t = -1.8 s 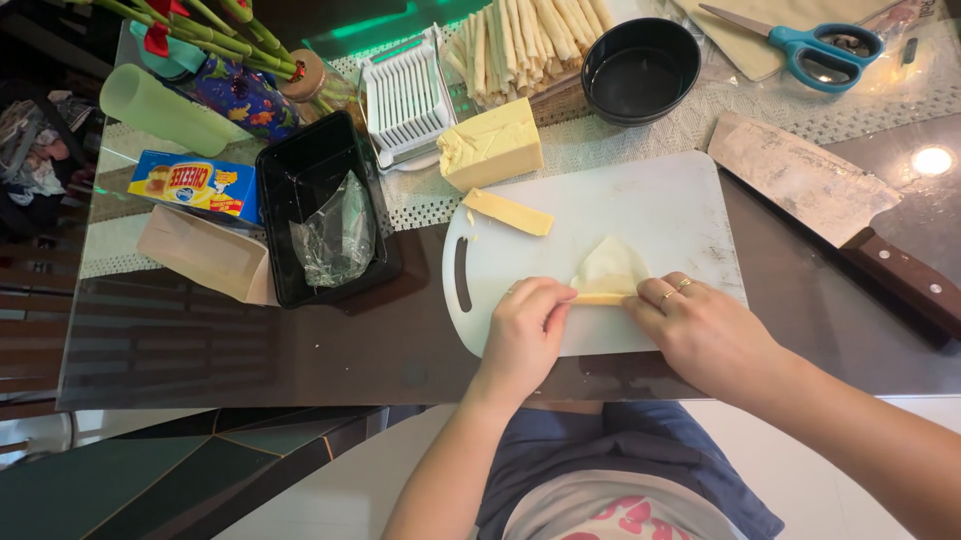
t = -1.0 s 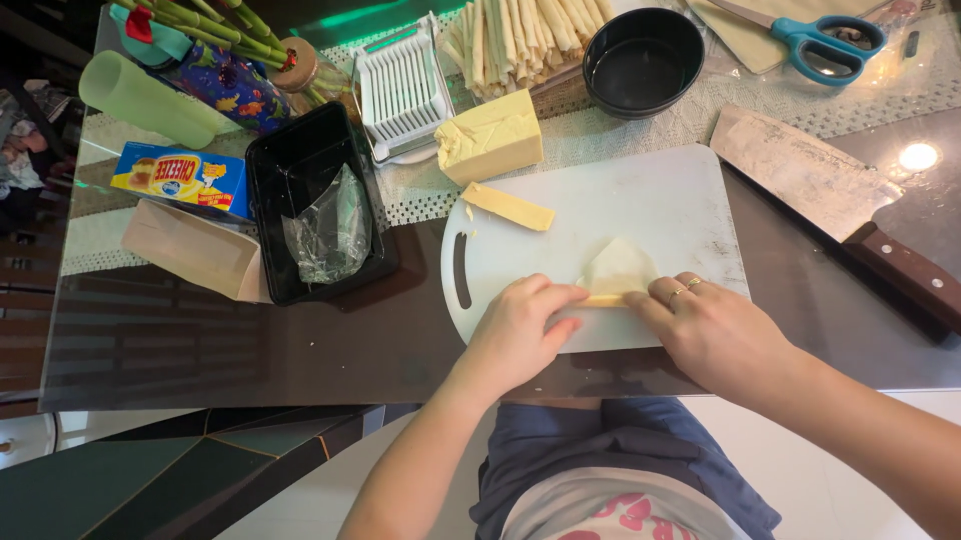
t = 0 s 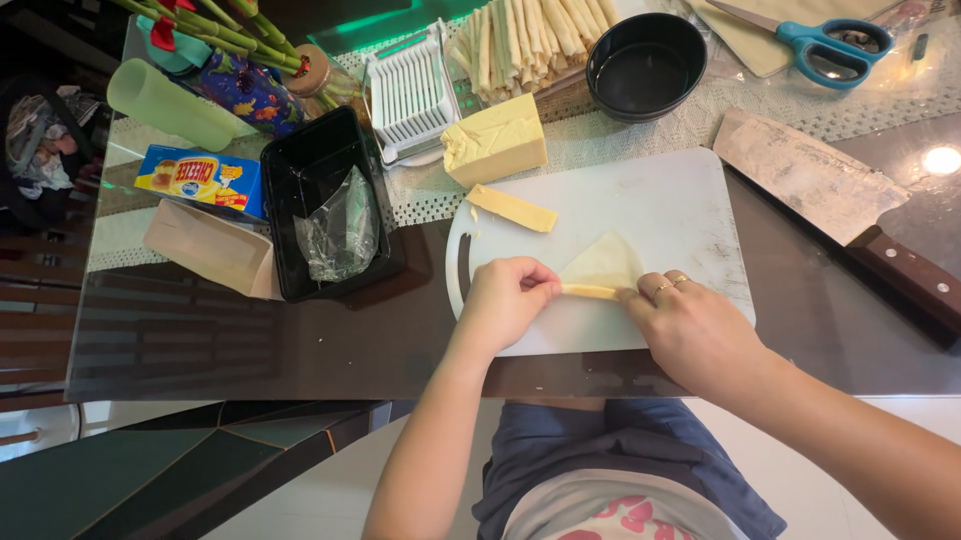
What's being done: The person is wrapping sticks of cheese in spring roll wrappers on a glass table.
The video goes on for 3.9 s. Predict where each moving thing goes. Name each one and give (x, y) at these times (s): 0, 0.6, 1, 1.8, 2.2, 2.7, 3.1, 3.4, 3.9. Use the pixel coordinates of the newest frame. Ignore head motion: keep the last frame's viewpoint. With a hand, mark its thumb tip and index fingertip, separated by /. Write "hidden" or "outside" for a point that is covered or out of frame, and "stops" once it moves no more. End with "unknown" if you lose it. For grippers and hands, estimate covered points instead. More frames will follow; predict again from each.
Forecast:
cheese stick rolled in spring roll wrapper: (596, 283) (598, 288) (598, 286) (600, 283) (600, 305) (596, 311) (598, 303) (595, 297) (603, 299)
left hand: (557, 287)/(553, 284) (561, 300)/(565, 284) (559, 289)/(564, 278) (546, 288)/(562, 271) (558, 338)/(563, 325) (550, 328)/(568, 316) (547, 313)/(570, 302) (559, 325)/(565, 296) (553, 315)/(567, 299)
right hand: (654, 327)/(622, 287) (657, 324)/(626, 289) (661, 328)/(627, 293) (654, 333)/(625, 291) (659, 348)/(630, 310) (640, 324)/(628, 309) (649, 311)/(631, 304) (655, 338)/(626, 296) (646, 305)/(638, 293)

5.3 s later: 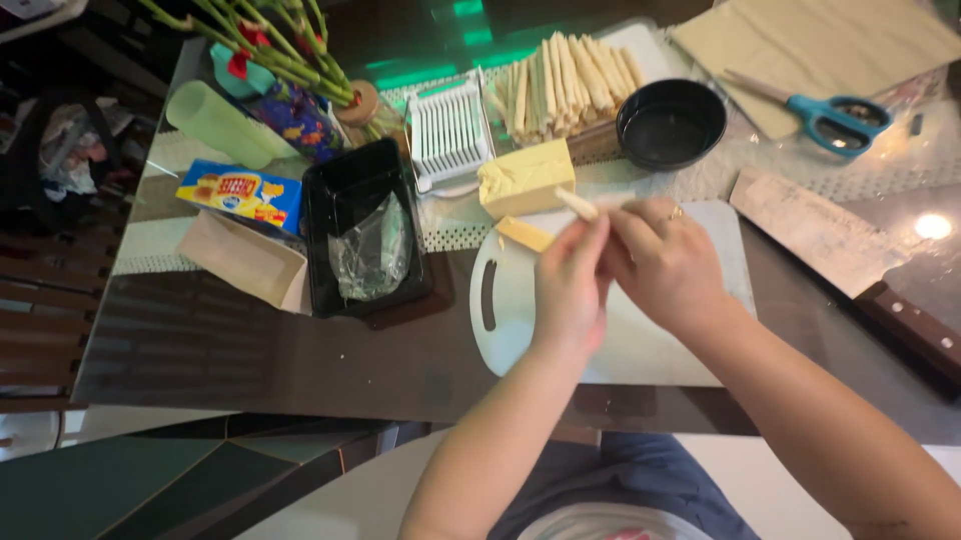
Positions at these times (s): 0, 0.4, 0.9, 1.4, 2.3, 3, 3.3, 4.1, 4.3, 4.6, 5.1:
cheese stick rolled in spring roll wrapper: (589, 212) (572, 148) (596, 150) (596, 133) (592, 137) (595, 141) (596, 129) (599, 114) (593, 118) (602, 123) (527, 65)
left hand: (598, 225)/(617, 210) (570, 130)/(584, 120) (587, 133)/(602, 122) (589, 111)/(610, 107) (602, 129)/(589, 119) (613, 134)/(609, 117) (621, 130)/(617, 115) (615, 126)/(609, 108) (596, 120)/(599, 108) (609, 125)/(610, 121) (536, 70)/(533, 69)
right hand: (604, 244)/(610, 221) (631, 170)/(654, 172) (604, 201)/(622, 113) (613, 172)/(612, 107) (610, 167)/(623, 155) (615, 176)/(621, 174) (605, 182)/(612, 183) (621, 162)/(613, 149) (636, 149)/(629, 133) (637, 146)/(634, 131) (657, 71)/(654, 53)

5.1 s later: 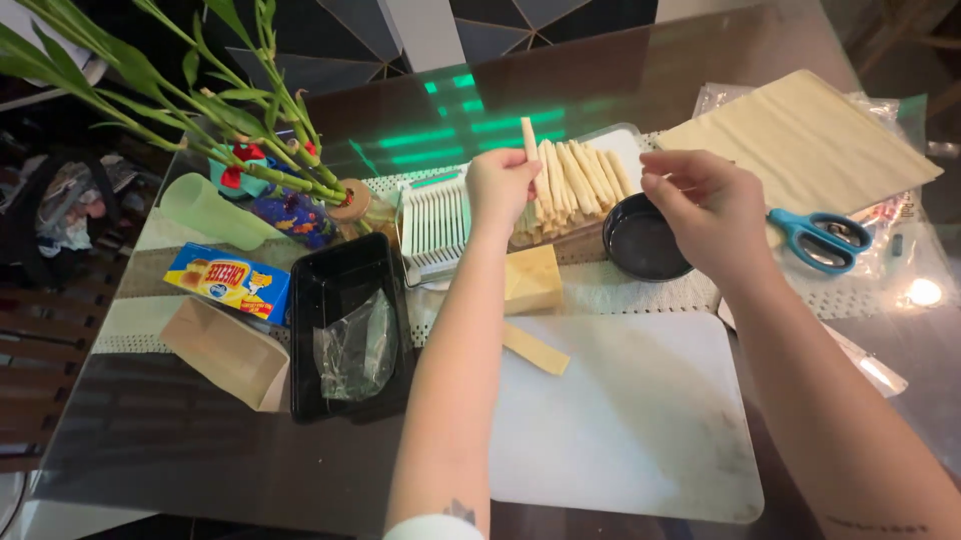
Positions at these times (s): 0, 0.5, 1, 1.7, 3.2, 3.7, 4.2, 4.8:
blue-handled scissors: (793, 228) (782, 227) (773, 226) (798, 317) (854, 331) stops
stack of spring roll wrappers: (796, 147) (796, 147) (796, 147) (794, 170) (838, 183) (853, 183) (851, 243) (844, 249)
single spring roll wrapper sheet: hidden hidden hidden hidden (783, 164) (810, 173) (935, 187) outside
left hand: (540, 162)/(537, 159) (602, 146)/(585, 139) (699, 186)/(690, 168) (664, 142)/(661, 127) (744, 135)/(754, 108) (735, 164)/(732, 127) (807, 165)/(806, 148) (942, 249)/(893, 136)
right hand: (652, 179)/(649, 162) (731, 161)/(730, 142) (819, 240)/(801, 222) (840, 342)/(813, 313) (801, 130)/(789, 132) (900, 96)/(895, 108) outside outside

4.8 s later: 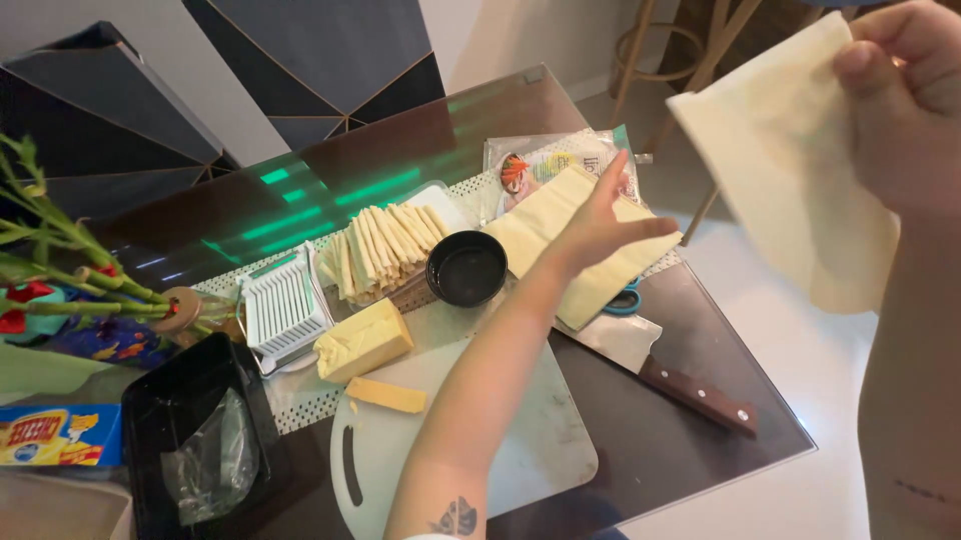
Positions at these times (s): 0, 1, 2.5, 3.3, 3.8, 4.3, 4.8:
single spring roll wrapper sheet: (796, 165) (541, 367) (480, 327) (472, 339) (483, 344) (400, 286) (426, 304)
left hand: (669, 227)/(622, 154) (422, 374)/(435, 370) (473, 378)/(428, 303) (444, 379)/(396, 306) (469, 389)/(479, 335) (417, 333)/(358, 270) (426, 361)/(379, 287)
right hand: (862, 69)/(843, 85) (607, 309)/(600, 315) (526, 270)/(499, 247) (504, 298)/(500, 281) (504, 247)/(494, 234) (482, 311)/(475, 296) (499, 299)/(491, 306)

